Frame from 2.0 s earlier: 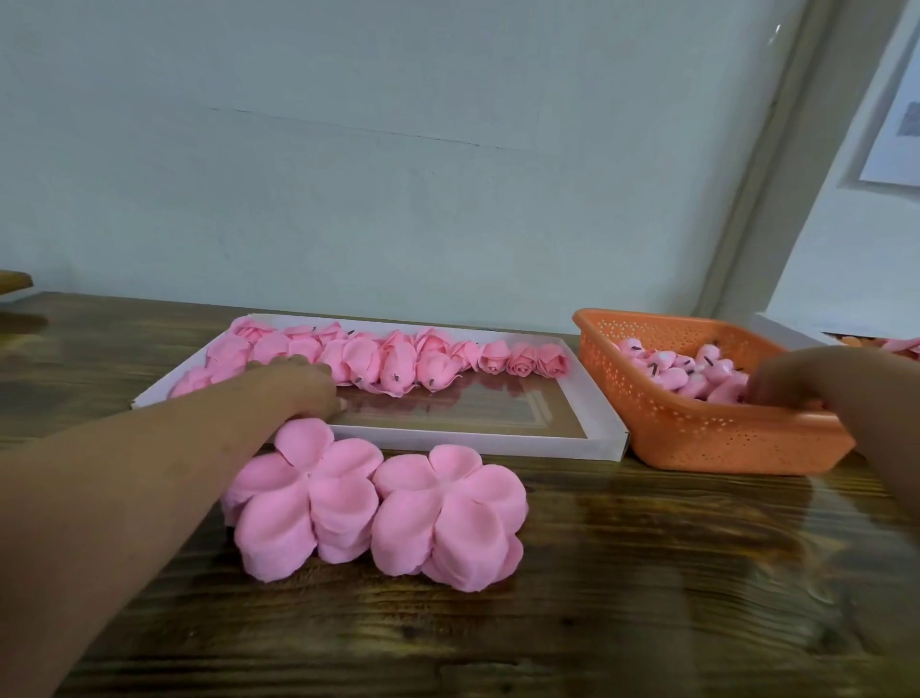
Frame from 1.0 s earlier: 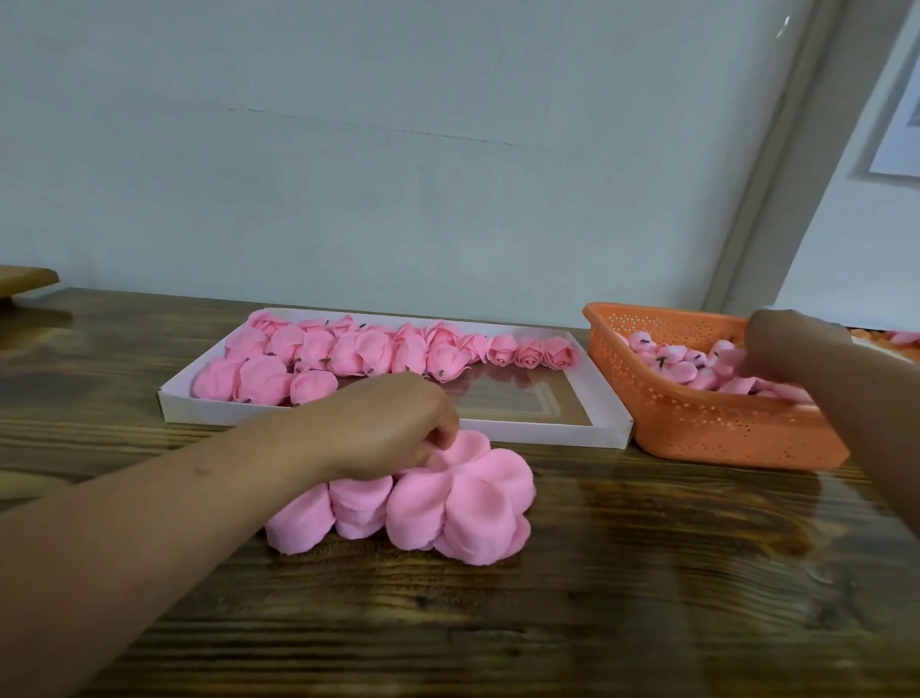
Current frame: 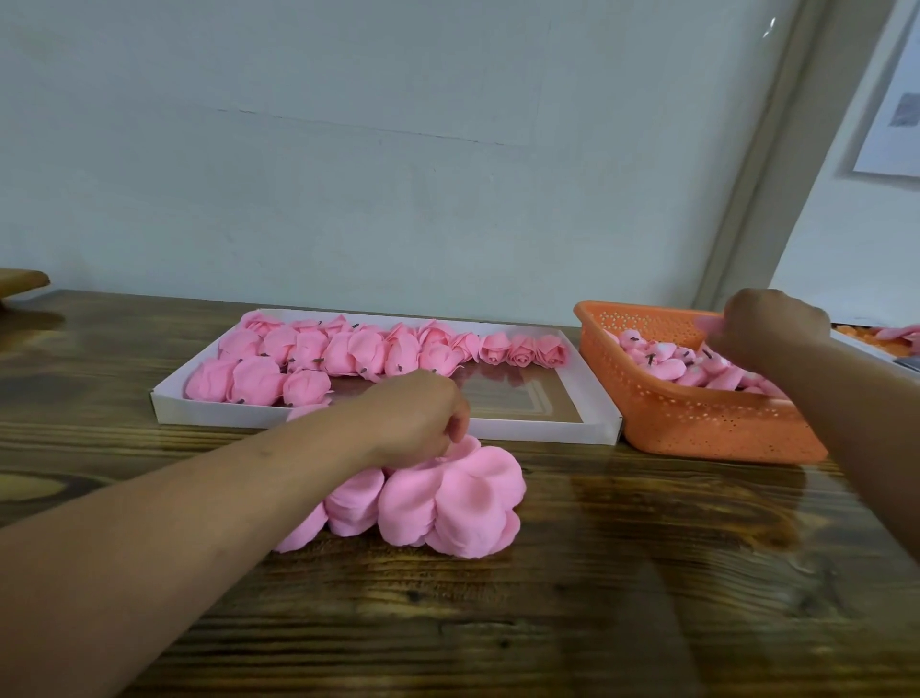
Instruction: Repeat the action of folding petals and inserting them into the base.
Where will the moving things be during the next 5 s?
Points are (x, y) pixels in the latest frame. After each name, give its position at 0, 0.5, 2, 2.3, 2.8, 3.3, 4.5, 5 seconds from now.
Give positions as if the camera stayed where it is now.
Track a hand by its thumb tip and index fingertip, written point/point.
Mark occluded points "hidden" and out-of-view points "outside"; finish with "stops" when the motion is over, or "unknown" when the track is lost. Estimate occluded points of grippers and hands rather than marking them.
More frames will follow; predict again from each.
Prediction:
pink rose bud with short stem: (709, 327) (711, 324) (577, 328) (511, 373) (504, 399) (505, 389) (537, 369) (535, 360)
pink five-petal sheet: (451, 472) (453, 458) (449, 412) (466, 435) (471, 443) (471, 429) (473, 394) (476, 398)
left hand: (449, 433)/(460, 436) (449, 419)/(463, 414) (444, 344)/(466, 374) (454, 354)/(482, 387) (456, 362)/(484, 392) (462, 346)/(487, 383) (461, 364)/(470, 364) (463, 364)/(472, 369)
right hand: (704, 314)/(738, 326) (707, 314)/(736, 328) (563, 332)/(561, 339) (509, 392)/(498, 380) (498, 421)/(484, 393) (506, 405)/(490, 392) (530, 381)/(519, 370) (537, 367)/(522, 350)

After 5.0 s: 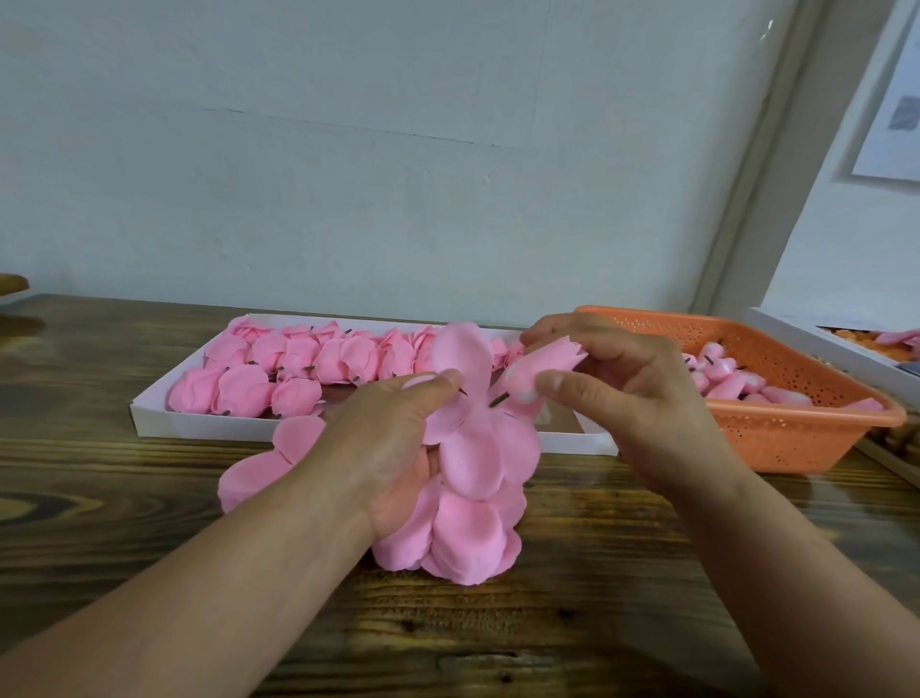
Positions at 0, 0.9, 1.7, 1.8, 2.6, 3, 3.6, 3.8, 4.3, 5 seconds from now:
pink rose bud with short stem: (538, 371) (500, 418) (505, 413) (509, 407) (502, 393) (497, 390) (500, 401) (496, 405) (500, 421) (486, 441)
pink five-petal sheet: (474, 409) (470, 430) (480, 437) (483, 443) (479, 437) (485, 445) (492, 450) (489, 453) (492, 467) (489, 480)
left hand: (461, 374)/(470, 379) (459, 388)/(473, 402) (478, 387)/(478, 420) (468, 414)/(482, 434) (480, 425)/(508, 415) (489, 406)/(523, 416) (497, 414)/(520, 428) (500, 416)/(522, 434) (505, 431)/(516, 436) (465, 405)/(467, 446)
right hand: (541, 380)/(524, 361) (495, 438)/(493, 406) (491, 434)/(496, 363) (493, 437)/(493, 387) (484, 425)/(510, 397) (490, 412)/(513, 407) (506, 397)/(515, 401) (503, 401)/(516, 405) (498, 414)/(495, 408) (483, 427)/(480, 431)

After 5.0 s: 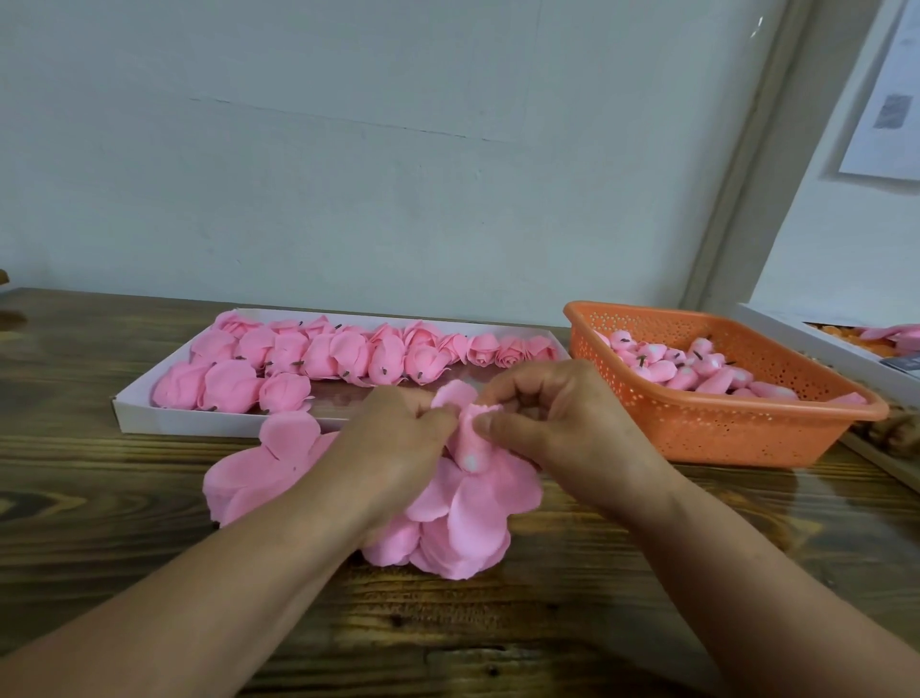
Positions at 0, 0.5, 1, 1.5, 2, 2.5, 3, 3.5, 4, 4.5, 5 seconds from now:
pink rose bud with short stem: (474, 436) (489, 441) (501, 433) (499, 442) (488, 440) (528, 381) (504, 395) (487, 413) (471, 426) (481, 436) (489, 423)
pink five-petal sheet: (477, 475) (496, 499) (504, 491) (487, 502) (478, 498) (486, 414) (477, 431) (476, 436) (469, 449) (480, 459) (472, 458)
left hand: (454, 399)/(456, 441) (469, 416)/(501, 467) (489, 429)/(515, 450) (489, 446)/(505, 457) (494, 444)/(489, 441) (462, 383)/(482, 391) (476, 422)/(493, 410) (487, 443)/(511, 415) (459, 404)/(500, 446) (463, 365)/(506, 435) (489, 440)/(506, 438)
right hand: (472, 421)/(469, 425) (483, 426)/(477, 411) (493, 403)/(503, 410) (492, 413)/(493, 425) (480, 413)/(496, 424) (549, 360)/(554, 374) (513, 379)/(514, 401) (492, 391)/(494, 414) (471, 407)/(478, 425) (473, 415)/(476, 413) (476, 404)/(490, 413)

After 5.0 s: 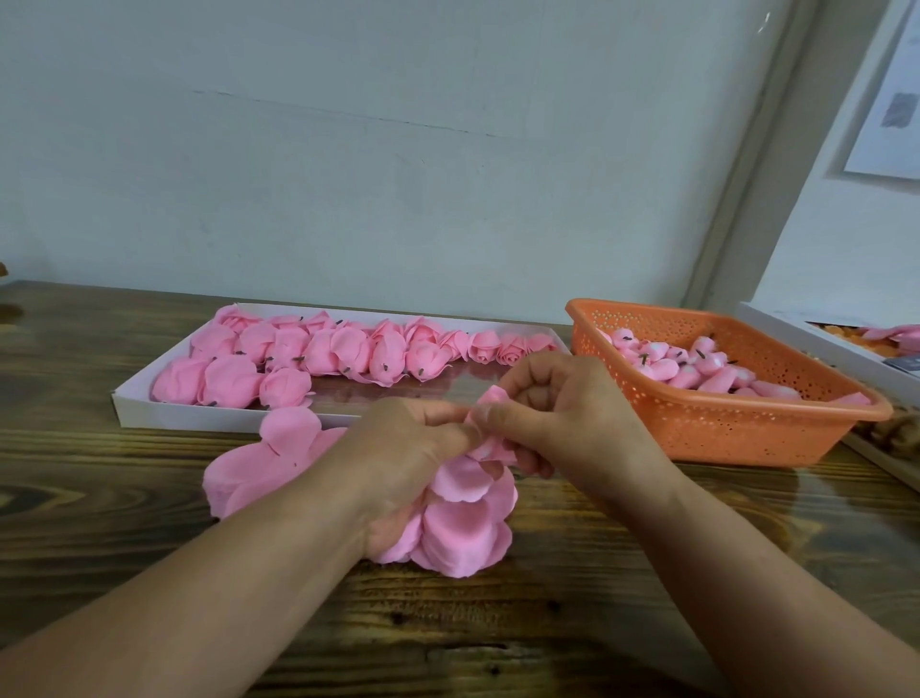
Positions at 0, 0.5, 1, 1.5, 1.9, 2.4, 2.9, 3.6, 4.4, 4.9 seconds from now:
pink rose bud with short stem: (492, 420) (511, 400) (503, 421) (503, 424) (492, 439) (490, 420) (495, 419) (487, 416) (489, 414) (495, 411)
pink five-petal sheet: (474, 455) (494, 430) (488, 442) (486, 440) (483, 451) (487, 430) (495, 435) stops
left hand: (492, 437)/(509, 435) (452, 472)/(498, 429) (497, 444)/(500, 435) (473, 447)/(482, 435) (481, 442)/(478, 440) (476, 405)/(464, 398) (486, 429)/(514, 408) (487, 430)/(511, 427) (501, 437)/(516, 432) (510, 452)/(525, 431)
right hand: (479, 401)/(493, 410) (517, 396)/(525, 397) (508, 411)/(515, 411) (508, 411)/(517, 410) (501, 427)/(507, 426) (500, 400)/(513, 414) (500, 393)/(512, 410) (490, 406)/(500, 407) (480, 391)/(497, 409) (483, 402)/(502, 412)

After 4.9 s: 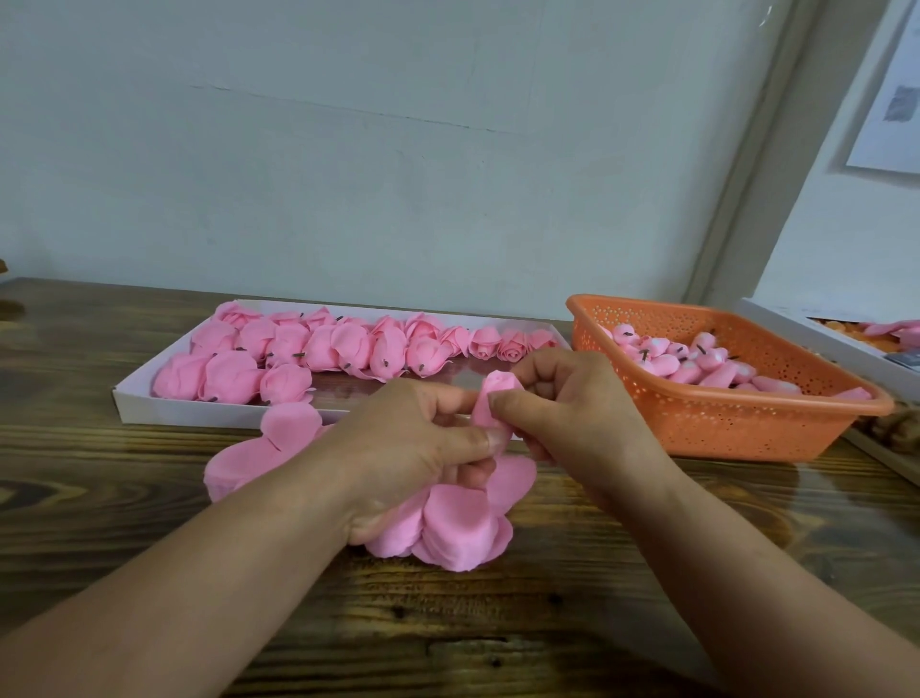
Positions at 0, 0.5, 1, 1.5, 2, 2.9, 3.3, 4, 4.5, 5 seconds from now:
pink rose bud with short stem: (496, 406) (493, 411) (491, 411) (491, 415) (491, 409) (465, 379) (489, 402) (492, 404) (489, 376) (494, 377)
pink five-petal sheet: (497, 429) (496, 433) (491, 429) (491, 432) (496, 435) (472, 387) (490, 408) (492, 409) (489, 381) (494, 380)
left hand: (511, 447)/(525, 426) (497, 423)/(516, 434) (500, 432)/(515, 430) (492, 408)/(518, 439) (492, 403)/(518, 413) (465, 371)/(481, 381) (494, 404)/(516, 397) (502, 404)/(526, 403) (483, 381)/(522, 372) (484, 378)/(519, 358)
right hand: (483, 397)/(503, 407) (484, 388)/(498, 406) (481, 392)/(493, 409) (493, 387)/(500, 399) (494, 377)/(497, 377) (476, 406)/(464, 398) (492, 389)/(495, 387) (497, 386)/(510, 389) (490, 404)/(519, 381) (486, 399)/(517, 372)

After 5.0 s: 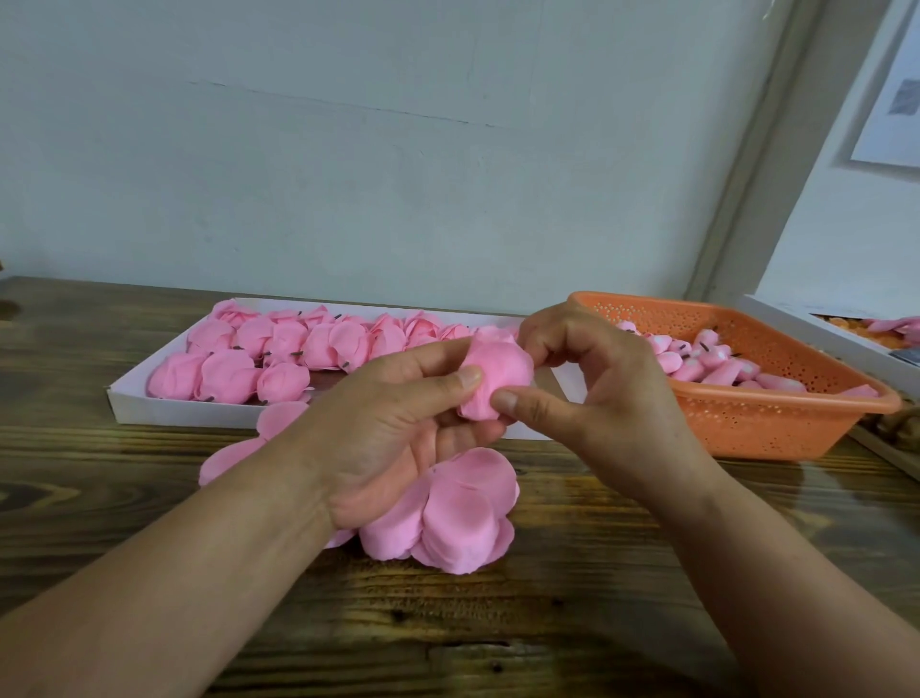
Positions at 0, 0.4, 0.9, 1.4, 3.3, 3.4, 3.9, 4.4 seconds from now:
pink rose bud with short stem: (494, 376) (492, 374) (498, 379) (501, 387) (451, 395) (432, 390) (457, 385) (441, 337)
pink five-petal sheet: (494, 379) (492, 376) (498, 382) (500, 391) (451, 395) (432, 390) (457, 385) (441, 337)
left hand: (485, 377)/(521, 356) (481, 376)/(505, 370) (488, 382)/(523, 371) (495, 390)/(528, 377) (481, 332)/(494, 383) (460, 314)/(457, 365) (482, 314)/(507, 342) (512, 328)/(529, 364)
right hand: (487, 398)/(518, 370) (491, 394)/(520, 366) (517, 378)/(523, 378) (511, 369)/(530, 378) (533, 331)/(534, 342) (461, 386)/(483, 386) (439, 396)/(442, 378) (449, 403)/(452, 406)

